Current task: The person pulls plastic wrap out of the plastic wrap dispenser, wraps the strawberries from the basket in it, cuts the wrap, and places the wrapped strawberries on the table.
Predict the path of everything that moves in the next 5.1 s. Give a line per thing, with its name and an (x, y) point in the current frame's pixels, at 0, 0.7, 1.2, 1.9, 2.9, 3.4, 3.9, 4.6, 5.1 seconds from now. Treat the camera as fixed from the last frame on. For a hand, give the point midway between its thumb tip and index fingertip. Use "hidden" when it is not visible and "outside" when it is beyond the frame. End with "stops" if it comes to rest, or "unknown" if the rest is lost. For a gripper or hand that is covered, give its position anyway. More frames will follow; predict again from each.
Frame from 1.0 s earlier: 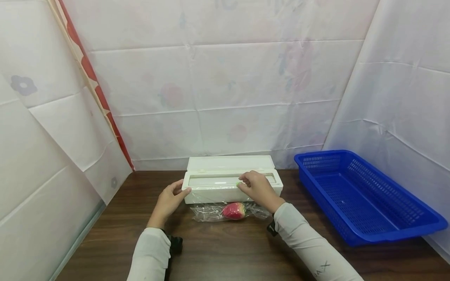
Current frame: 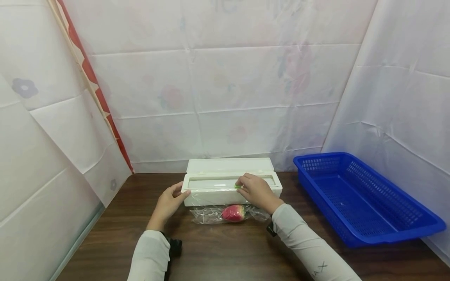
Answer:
green slide cutter: (238, 187) (236, 186) (235, 187) (234, 187) (230, 186) (228, 186) stops
right hand: (231, 189) (230, 189) (230, 189) (229, 189) (227, 189) (227, 189) (226, 189) (227, 182) (219, 188)

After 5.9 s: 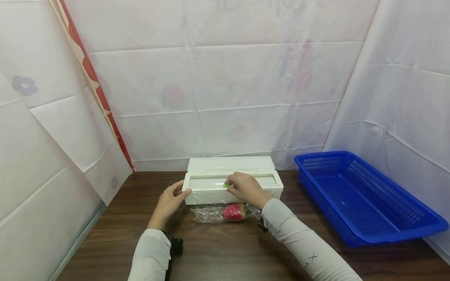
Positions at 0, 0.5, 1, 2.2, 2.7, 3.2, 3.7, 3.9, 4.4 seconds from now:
green slide cutter: (226, 185) (224, 185) (220, 185) (218, 185) (217, 186) stops
right hand: (220, 189) (219, 188) (217, 188) (216, 188) (217, 184) (209, 188) stops

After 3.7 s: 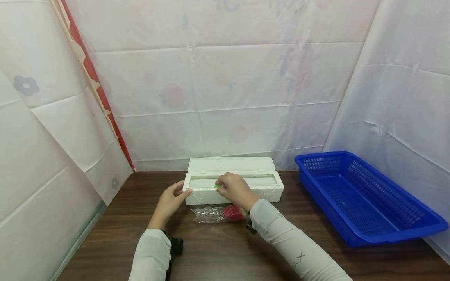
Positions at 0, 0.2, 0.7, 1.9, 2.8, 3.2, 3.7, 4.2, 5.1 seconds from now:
green slide cutter: (217, 186) (216, 186) (214, 186) (209, 186) (207, 186) (207, 186) (206, 185) (206, 187) (202, 186)
right hand: (210, 189) (210, 189) (209, 188) (206, 188) (208, 183) (205, 183) (200, 189) stops

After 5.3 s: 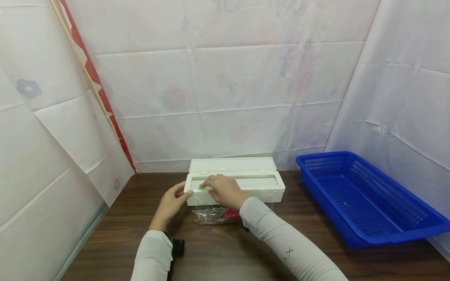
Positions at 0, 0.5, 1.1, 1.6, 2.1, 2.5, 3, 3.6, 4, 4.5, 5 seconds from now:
green slide cutter: (202, 187) (200, 187) (199, 187) (199, 187) (199, 187) (198, 187) (196, 187) (194, 188) (193, 188) (190, 188) (188, 188)
right hand: (198, 190) (198, 190) (195, 190) (191, 189) (192, 190) (192, 190) (190, 190) (190, 190) (189, 190) (186, 191) (190, 185)

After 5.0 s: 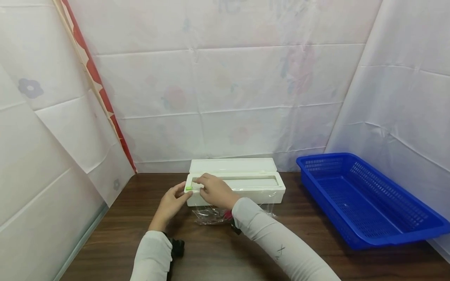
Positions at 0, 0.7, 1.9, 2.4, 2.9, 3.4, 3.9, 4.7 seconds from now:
strawberry in clear plastic wrap: (230, 215) (230, 215) (237, 211) (237, 212) (239, 218) (240, 221) stops
left hand: (182, 187) (182, 186) (224, 204) (229, 213) (228, 219) (229, 223) (229, 224) (227, 217)
right hand: (190, 185) (225, 173) (236, 210) (232, 217) (233, 219) stops

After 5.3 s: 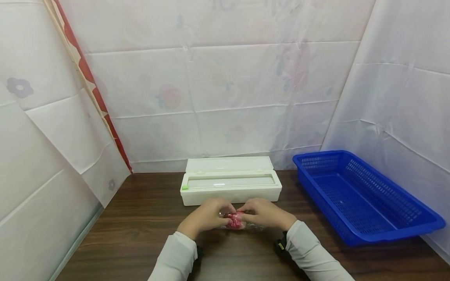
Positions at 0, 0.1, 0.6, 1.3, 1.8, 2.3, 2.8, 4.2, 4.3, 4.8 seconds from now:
strawberry in clear plastic wrap: (236, 221) (236, 220) (236, 220) (237, 217) (236, 219) (233, 218) (233, 215) (231, 201) (232, 200) (227, 190)
left hand: (227, 219) (227, 218) (229, 219) (227, 218) (227, 221) (226, 221) (227, 217) (229, 202) (229, 201) (223, 192)
right hand: (231, 216) (232, 215) (232, 215) (233, 218) (233, 218) (230, 215) (230, 215) (235, 201) (236, 200) (235, 186)

